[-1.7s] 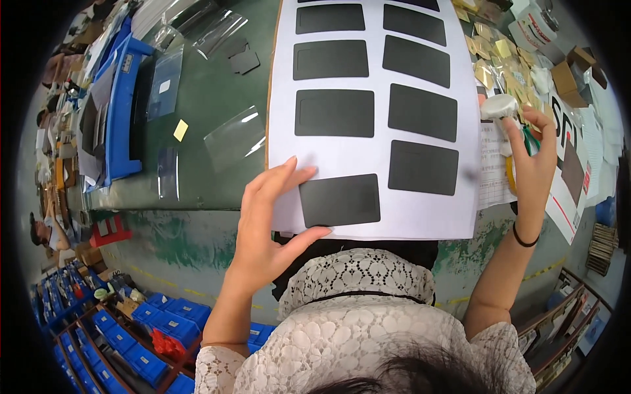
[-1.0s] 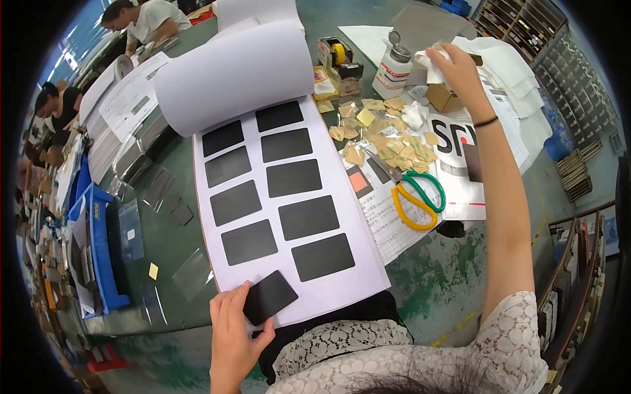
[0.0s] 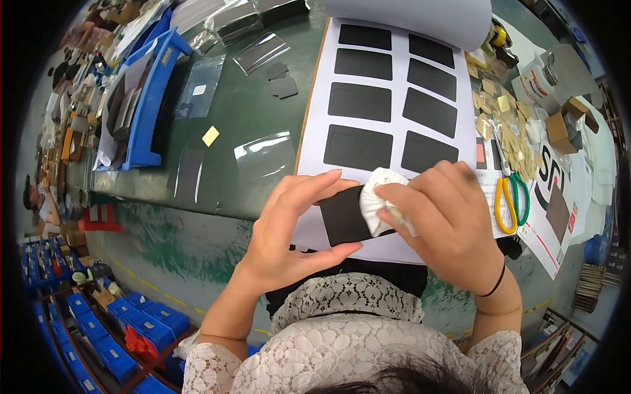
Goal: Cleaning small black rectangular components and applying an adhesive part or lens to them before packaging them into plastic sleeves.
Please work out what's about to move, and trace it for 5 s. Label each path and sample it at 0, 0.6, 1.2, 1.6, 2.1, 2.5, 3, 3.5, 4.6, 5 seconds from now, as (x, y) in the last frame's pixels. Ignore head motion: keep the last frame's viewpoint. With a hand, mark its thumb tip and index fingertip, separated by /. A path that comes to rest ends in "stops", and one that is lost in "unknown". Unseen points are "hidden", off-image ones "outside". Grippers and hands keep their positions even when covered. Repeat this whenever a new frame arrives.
black rectangular card: (353, 215) (367, 221) (354, 212) (357, 208) (380, 226) (427, 182) (406, 198) (386, 216) hidden hidden
black rectangular card: (425, 199) (425, 199) (425, 199) (425, 199) (425, 199) hidden hidden hidden (418, 205) (414, 187)
white cleaning cloth: (383, 201) (413, 204) (415, 227) (501, 166) (500, 173) stops
clear plastic sleeve: (265, 158) (265, 158) (265, 158) (265, 158) (265, 158) (266, 154) (328, 193) (356, 215) hidden hidden
left hand: (354, 244)/(343, 168) (349, 254)/(340, 174) (339, 243)/(329, 170) (342, 239)/(331, 166) (363, 256)/(380, 187) (267, 172)/(258, 162) (307, 178)/(315, 183) (348, 217)/(349, 220) (333, 163)/(341, 119) (371, 224)/(374, 167)
right hand: (394, 220)/(391, 193) (423, 220)/(417, 194) (429, 243)/(422, 225) (501, 175)/(508, 168) (400, 254)/(398, 197) (481, 178)/(403, 182) (407, 236)/(419, 175) (402, 239)/(396, 195) (428, 229)/(436, 198) (444, 182)/(440, 185)

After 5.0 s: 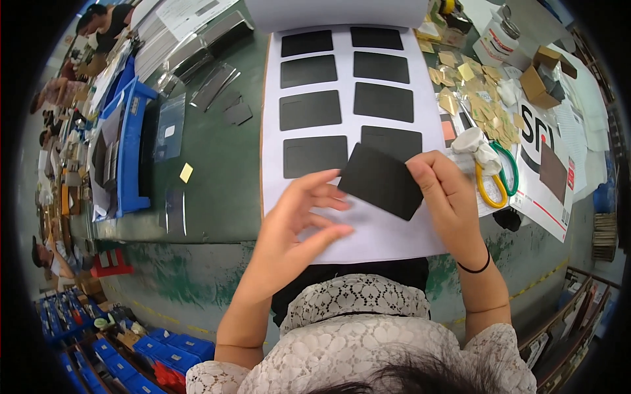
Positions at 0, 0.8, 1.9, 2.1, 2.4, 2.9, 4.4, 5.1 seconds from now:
black rectangular card: (382, 181) (339, 223) (345, 222) stops
small black adhesive square: hidden (221, 115) (209, 124) (311, 207) (352, 251) (368, 239) (362, 234) (290, 203)
left hand: (342, 228)/(333, 171) (358, 275)/(324, 179) (224, 129)/(223, 124) (309, 203)/(312, 195) (330, 258)/(341, 236) (346, 252)/(359, 218) (359, 250)/(368, 218) (318, 218)/(294, 179)
right hand: (411, 170)/(409, 174) (387, 195)/(370, 195) (395, 197)/(387, 191) (380, 208)/(376, 199) (357, 244)/(355, 237) (374, 231)/(378, 224) (380, 222)/(385, 215) (485, 139)/(490, 133)

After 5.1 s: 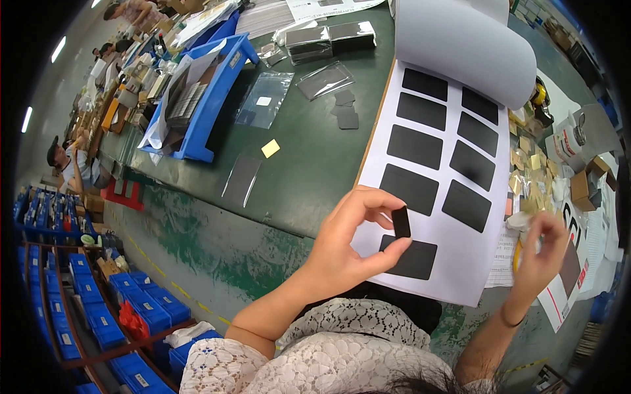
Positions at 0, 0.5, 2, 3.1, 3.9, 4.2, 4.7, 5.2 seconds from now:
black rectangular card: (409, 258) (409, 258) (403, 257) (402, 259) (397, 261) (395, 265) (398, 256) (404, 254)
small black adhesive square: (401, 223) (406, 247) (418, 260) (419, 261) (415, 262) (414, 264) (415, 259) (418, 257)
left hand: (396, 242)/(395, 202) (398, 263)/(413, 211) (388, 274)/(404, 234) (387, 279)/(402, 239) (381, 276)/(402, 261) (380, 279)/(399, 263) (379, 272)/(403, 255) (373, 210)/(378, 191)
right hand: (532, 223)/(538, 219) (429, 271)/(443, 237) (429, 278)/(436, 254) (429, 278)/(438, 257) (439, 283)/(437, 252) (441, 285)/(435, 254) (440, 283)/(428, 254) (422, 275)/(413, 250)

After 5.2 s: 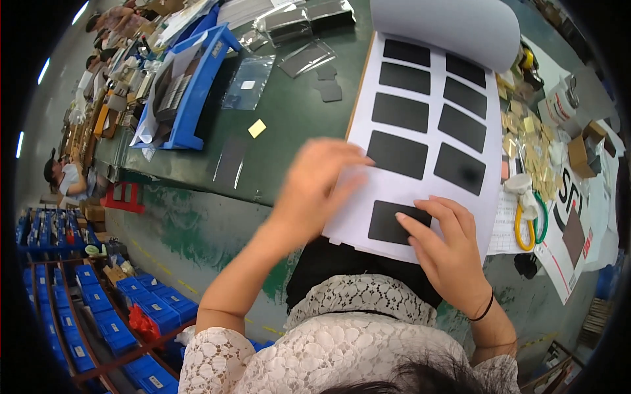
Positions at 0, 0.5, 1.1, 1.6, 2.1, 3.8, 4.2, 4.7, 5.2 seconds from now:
thick bundle of clear plastic sleeves: hidden (265, 15) (265, 15) (275, 14) outside (356, 188) (350, 179) (352, 182) (337, 165)
yellow rubber band: hidden hidden hidden hidden hidden (355, 214) (326, 203) (322, 204) (339, 200)
left hand: (360, 179)/(363, 159) (268, 82)/(259, 70) (197, 126)/(195, 122) (269, 19)/(259, 12) (266, 12)/(253, 5) (342, 179)/(379, 148) (354, 190)/(347, 132) (354, 197)/(345, 133) (328, 159)/(338, 127)
right hand: (419, 244)/(406, 218) (411, 249)/(424, 210) (416, 248)/(427, 205) (412, 251)/(422, 211) (407, 256)/(411, 222) (386, 172)/(394, 156) (389, 185)/(393, 158) (388, 190)/(397, 167) (380, 189)/(388, 175)

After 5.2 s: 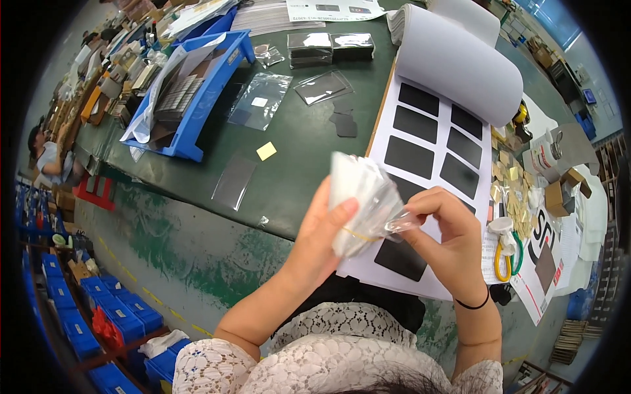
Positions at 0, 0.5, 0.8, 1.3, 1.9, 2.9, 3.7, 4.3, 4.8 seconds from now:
thick bundle of clear plastic sleeves: (360, 204) (294, 177) (243, 167) (288, 164) (358, 160) (410, 188) (414, 207) (395, 241) (317, 99)
thin bunch of clear plastic sleeves: (396, 219) (375, 156) (323, 160) (322, 151) stops
yellow rubber band: (355, 235) (294, 205) (247, 192) (285, 194) (363, 192) (344, 178) (372, 207) hidden hidden
left hand: (355, 197)/(357, 164) (287, 169)/(304, 155) (233, 160)/(255, 147) (282, 158)/(301, 149) (363, 152)/(349, 127) (339, 162)/(339, 169) (341, 170)/(357, 111) (397, 222)/(384, 177) (290, 88)/(296, 107)
right hand: (396, 229)/(406, 217) (402, 156)/(409, 140) (335, 145)/(328, 128) (327, 131)/(327, 117) (362, 141)/(345, 142) (419, 165)/(387, 159) (408, 213)/(415, 190) (389, 244)/(393, 219) (453, 211)/(458, 162)

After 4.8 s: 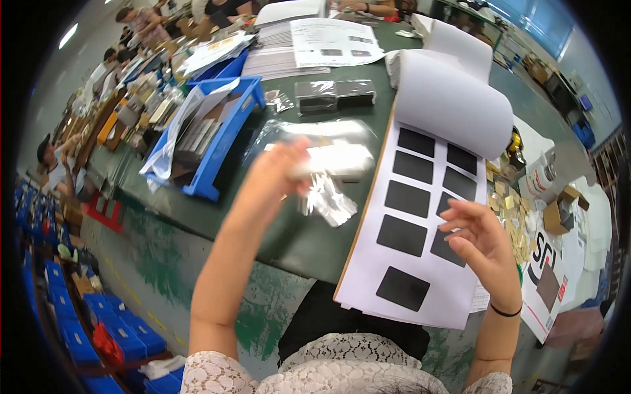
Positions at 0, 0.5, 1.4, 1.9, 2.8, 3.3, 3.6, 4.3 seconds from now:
black rectangular card: (402, 289) (402, 289) (405, 290) (410, 288) (421, 287) (422, 287) (429, 285) (467, 280)
small black adhesive square: hidden hidden (411, 295) (417, 290) (434, 289) (436, 288) (444, 286) (485, 285)
thick bundle of clear plastic sleeves: (325, 150) (259, 74) hidden hidden hidden hidden hidden hidden
clear plastic sleeve: hidden hidden hidden hidden (295, 197) (282, 184) (375, 230) (400, 283)
left hand: (302, 140)/(307, 156) (244, 58)/(236, 65) (377, 305)/(404, 263) (384, 307)/(405, 255) (302, 171)/(287, 175) (276, 167)/(276, 165) (364, 224)/(374, 214) (402, 282)/(404, 280)
right hand: (448, 247)/(452, 203) (462, 285)/(463, 265) (428, 308)/(439, 285) (439, 292)/(442, 272) (429, 296)/(435, 282) (431, 295)/(437, 278) (437, 293)/(443, 277) (472, 297)/(490, 272)

